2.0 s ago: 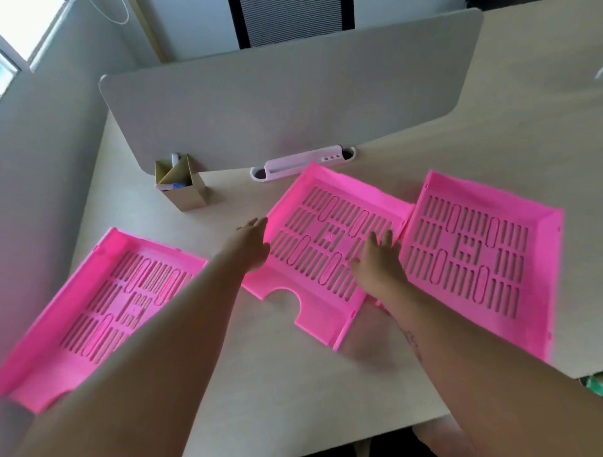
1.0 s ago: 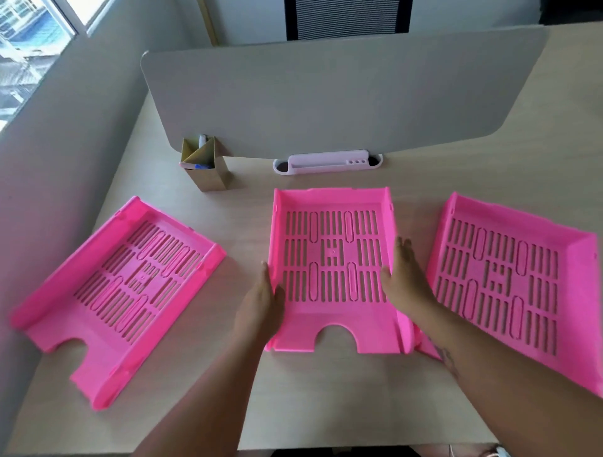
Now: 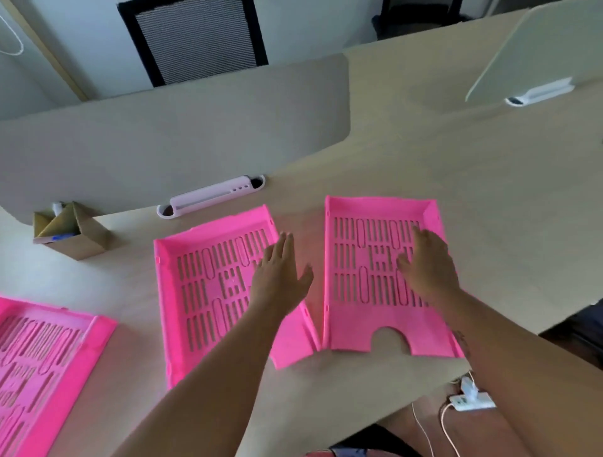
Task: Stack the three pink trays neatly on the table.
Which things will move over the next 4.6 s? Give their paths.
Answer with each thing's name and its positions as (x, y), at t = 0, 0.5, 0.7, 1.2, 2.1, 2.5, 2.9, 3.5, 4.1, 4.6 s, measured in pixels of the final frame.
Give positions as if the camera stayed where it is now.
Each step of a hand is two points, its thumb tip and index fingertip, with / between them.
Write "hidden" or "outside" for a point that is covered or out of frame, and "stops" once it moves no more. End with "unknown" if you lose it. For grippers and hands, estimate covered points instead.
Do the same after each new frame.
pink plastic letter tray: (383, 267) (380, 268) (391, 254) (284, 235) (231, 278) (232, 275) (239, 265) (241, 259) stops
pink plastic letter tray: (28, 377) (28, 377) (28, 377) (28, 377) (28, 377) (28, 377) (28, 377) (28, 377) (68, 368) (59, 347)
left hand: (308, 262)/(286, 229) (330, 268)/(323, 244) (340, 248)/(339, 236) (208, 252)/(205, 229) (146, 303)/(166, 302) (155, 309)/(181, 316) (167, 314)/(197, 325) outside outside outside
right hand: (399, 255)/(415, 228) (439, 261)/(439, 240) (454, 248)/(454, 219) (342, 219)/(339, 182) (285, 264)/(279, 223) (279, 265)/(280, 223) (296, 259)/(301, 227) (111, 305)/(111, 264) (52, 387)/(89, 368) (53, 340)/(76, 328)

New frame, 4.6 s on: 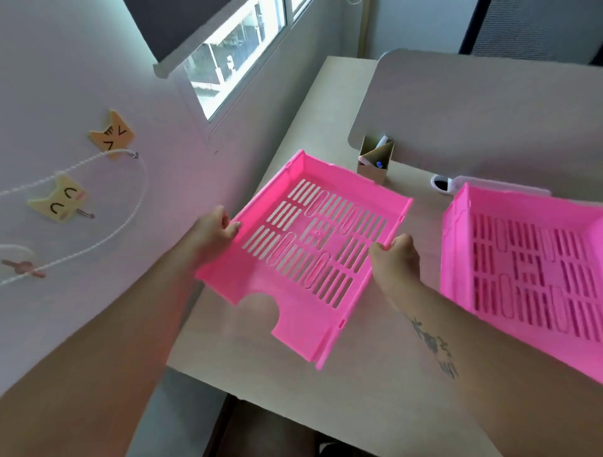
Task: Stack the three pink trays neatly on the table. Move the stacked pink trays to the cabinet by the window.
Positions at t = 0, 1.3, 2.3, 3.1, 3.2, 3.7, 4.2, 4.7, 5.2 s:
pink plastic letter tray: (518, 287) (518, 287) (518, 287) (500, 289) (500, 290) (505, 282) (439, 339) outside hidden
pink plastic letter tray: (528, 275) (528, 275) (528, 275) (499, 266) (500, 267) (506, 256) (429, 307) hidden hidden
pink plastic letter tray: (311, 243) (538, 265) (532, 256) (512, 247) (513, 246) (522, 232) (443, 283) hidden hidden
left hand: (236, 221)/(227, 228) (496, 265)/(480, 277) (477, 323)/(485, 320) (460, 309)/(447, 301) (465, 308)/(454, 304) (483, 304)/(467, 297) outside unknown
right hand: (380, 247)/(388, 247) outside outside outside/(587, 342) outside/(583, 343) outside outside unknown

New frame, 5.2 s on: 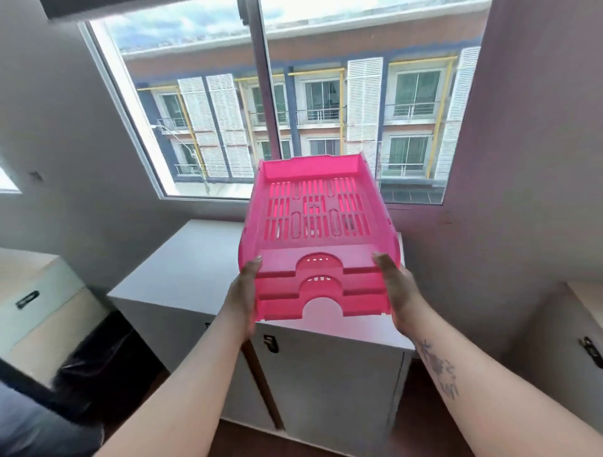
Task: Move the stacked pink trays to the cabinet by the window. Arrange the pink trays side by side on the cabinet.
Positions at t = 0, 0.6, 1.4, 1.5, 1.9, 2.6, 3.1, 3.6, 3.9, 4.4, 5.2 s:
pink plastic letter tray: (319, 257) (289, 262) (272, 251) stops
pink plastic letter tray: (318, 238) (291, 249) (299, 252) (299, 252) (299, 252) (299, 252) (296, 250) (281, 245) (284, 241) (363, 257) (369, 278)
pink plastic letter tray: (316, 216) (290, 231) (236, 217) (211, 222) (185, 249) (183, 260) (178, 257) stops
left hand: (262, 257)/(277, 261) (238, 255)/(248, 260) (163, 231)/(168, 240) (138, 235)/(144, 244) (110, 256)/(121, 259) (134, 233)/(131, 230) (245, 237)/(244, 237) (228, 232)/(234, 238) (233, 222)/(234, 229) (304, 229)/(300, 234) (323, 264)/(309, 241)
right hand: (370, 247)/(364, 255) (315, 250)/(321, 260) (271, 206)/(269, 199) (247, 212)/(243, 207) (205, 239)/(208, 235) (212, 216)/(220, 211) (321, 232)/(329, 231) (311, 244)/(315, 243) (313, 236)/(315, 240) (400, 264)/(397, 265) (408, 281)/(427, 269)

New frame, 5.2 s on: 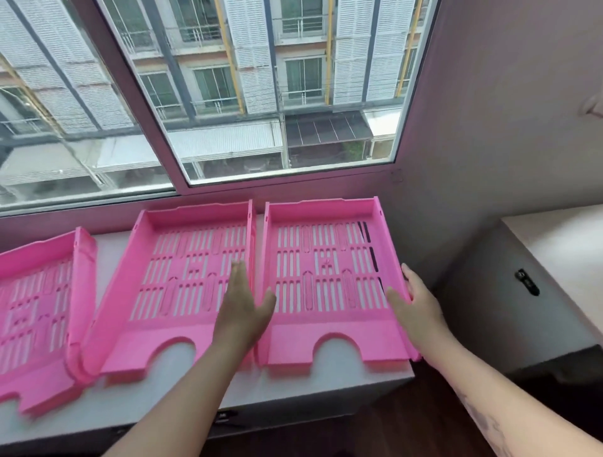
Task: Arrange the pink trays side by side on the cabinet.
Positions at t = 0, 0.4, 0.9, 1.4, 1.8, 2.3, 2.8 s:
pink plastic letter tray: (191, 281) (191, 281) (191, 281) (191, 281) (176, 277) (173, 275) (169, 275)
pink plastic letter tray: (328, 275) (314, 263) (309, 256) (314, 254) stops
pink plastic letter tray: (28, 320) (28, 320) (28, 320) (28, 320) (25, 311) (26, 297) (14, 300)
left hand: (272, 289)/(241, 256) (258, 310)/(242, 277) (254, 291)/(237, 266) (103, 320)/(72, 304) (76, 316)/(78, 300) (93, 310)/(90, 289) (95, 328)/(76, 303)
right hand: (389, 288)/(403, 261) (388, 279)/(389, 245) (371, 269)/(380, 242) (222, 300)/(251, 261) (240, 302)/(251, 268) (234, 298)/(247, 267) (228, 316)/(243, 276)

